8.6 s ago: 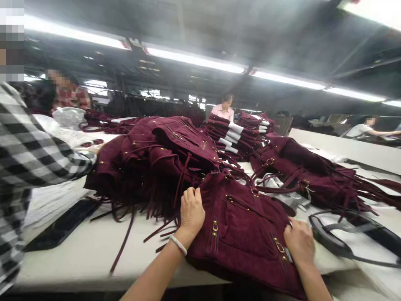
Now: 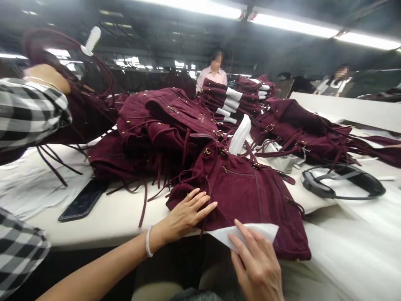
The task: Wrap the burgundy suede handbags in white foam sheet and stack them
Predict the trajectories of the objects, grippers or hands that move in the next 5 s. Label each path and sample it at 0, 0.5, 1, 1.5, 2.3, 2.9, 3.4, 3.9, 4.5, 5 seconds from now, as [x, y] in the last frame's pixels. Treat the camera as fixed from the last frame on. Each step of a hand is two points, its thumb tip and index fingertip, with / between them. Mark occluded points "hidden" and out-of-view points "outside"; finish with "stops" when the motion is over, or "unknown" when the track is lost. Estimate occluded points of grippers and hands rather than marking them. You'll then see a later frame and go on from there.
burgundy suede handbag: [241, 199] [241, 193] [242, 186] [235, 177] [240, 181] [239, 181] [231, 180] [239, 193] stops
white foam sheet strip: [235, 236] [220, 237] [220, 237] [220, 237] [220, 237] [220, 237] [259, 210] [250, 194] [254, 186] [257, 192]
left hand: [200, 218]/[216, 204] [204, 194]/[215, 188] [228, 219]/[230, 194] [226, 180]/[220, 180] [202, 197]/[216, 193] [212, 199]/[227, 197] [210, 196]/[226, 198] [219, 201]/[232, 199] [236, 216]/[243, 209] [233, 219]/[244, 209]
right hand: [241, 245]/[232, 231] [267, 237]/[265, 223] [271, 226]/[271, 208] [264, 196]/[265, 192] [276, 222]/[265, 207] [235, 222]/[225, 216] [268, 216]/[262, 209] [260, 190]/[256, 194] [261, 180]/[256, 179] [263, 189]/[262, 191]

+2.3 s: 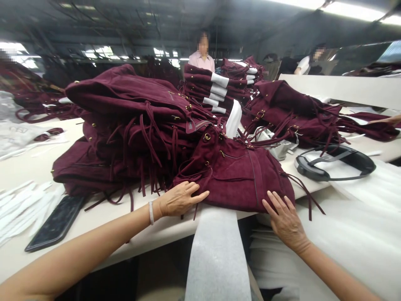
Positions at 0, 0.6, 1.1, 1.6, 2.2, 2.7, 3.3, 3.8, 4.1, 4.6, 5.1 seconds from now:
burgundy suede handbag: [235, 174] [234, 174] [225, 174] [235, 187] stops
white foam sheet strip: [217, 247] [217, 247] [256, 207] [246, 190] [249, 181] [253, 186] [246, 188] [246, 179] [251, 175] [242, 174] [244, 182]
left hand: [195, 200]/[209, 193] [205, 201]/[221, 197] [203, 198]/[221, 197] [214, 201]/[227, 198] [234, 215]/[240, 207] [230, 219]/[241, 208] [220, 221]/[240, 218] [231, 124]/[224, 120] [235, 129]/[236, 127] [255, 127]/[251, 131] [248, 139]/[246, 143]
right hand: [275, 214]/[262, 201] [232, 225]/[221, 219] [267, 212]/[260, 205] [256, 185]/[252, 189] [256, 174]/[251, 172] [259, 182]/[258, 184] [250, 171]/[252, 176] [260, 164]/[254, 166] [264, 169]/[262, 169] [254, 164]/[248, 171] [248, 161]/[247, 170]

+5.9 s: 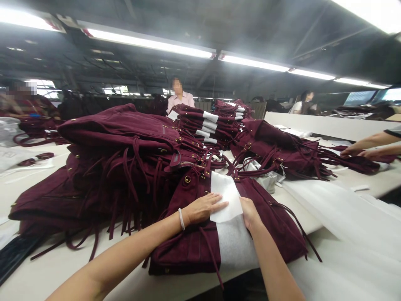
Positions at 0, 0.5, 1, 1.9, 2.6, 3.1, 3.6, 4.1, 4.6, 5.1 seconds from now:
white foam sheet strip: [232, 222] [230, 210] [235, 221] [223, 224] [225, 226] [222, 221] [223, 226] [222, 225] stops
left hand: [213, 210]/[228, 204] [222, 214]/[229, 207] [230, 232]/[235, 215] [208, 201]/[209, 206] [216, 214]/[218, 206] [213, 210]/[218, 201] [212, 212]/[208, 192] [210, 213]/[213, 197] [216, 216]/[225, 211] [213, 212]/[213, 199]

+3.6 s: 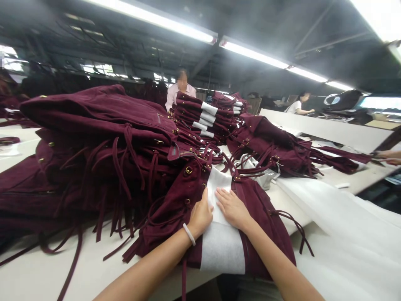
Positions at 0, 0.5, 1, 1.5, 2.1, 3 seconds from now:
left hand: [210, 208]/[206, 188] [209, 210]/[211, 193] [214, 212]/[224, 207] [211, 209]/[212, 194] [218, 202]/[211, 204] [220, 214]/[214, 215]
right hand: [218, 203]/[214, 193] [226, 208]/[225, 197] [226, 208]/[226, 199] [223, 211]/[232, 204] [244, 208]/[241, 204] [230, 195]/[234, 206]

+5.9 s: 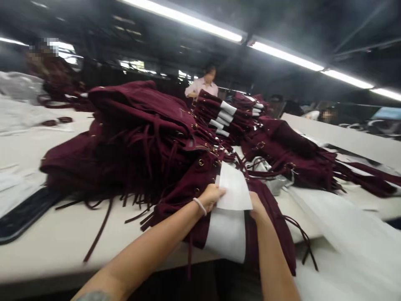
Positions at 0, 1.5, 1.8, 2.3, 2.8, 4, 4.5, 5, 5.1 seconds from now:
white foam sheet strip: [230, 212] [228, 220] [226, 220] [228, 218] [229, 218] [227, 220] [229, 212] [232, 199] [232, 199]
burgundy suede handbag: [289, 153] [289, 153] [289, 153] [289, 153] [289, 153] [289, 153] [289, 153] [284, 145] [283, 144]
left hand: [230, 188]/[231, 190] [225, 199]/[226, 199] [222, 201]/[223, 203] [220, 201]/[218, 201] [222, 198]/[221, 196] [224, 198]/[232, 193] [220, 202]/[235, 195] stops
right hand: [241, 189]/[242, 191] [228, 196]/[229, 186] [222, 199]/[223, 186] [223, 198]/[225, 185] [224, 199]/[219, 188] [228, 190]/[225, 183] [284, 176]/[280, 173] unknown

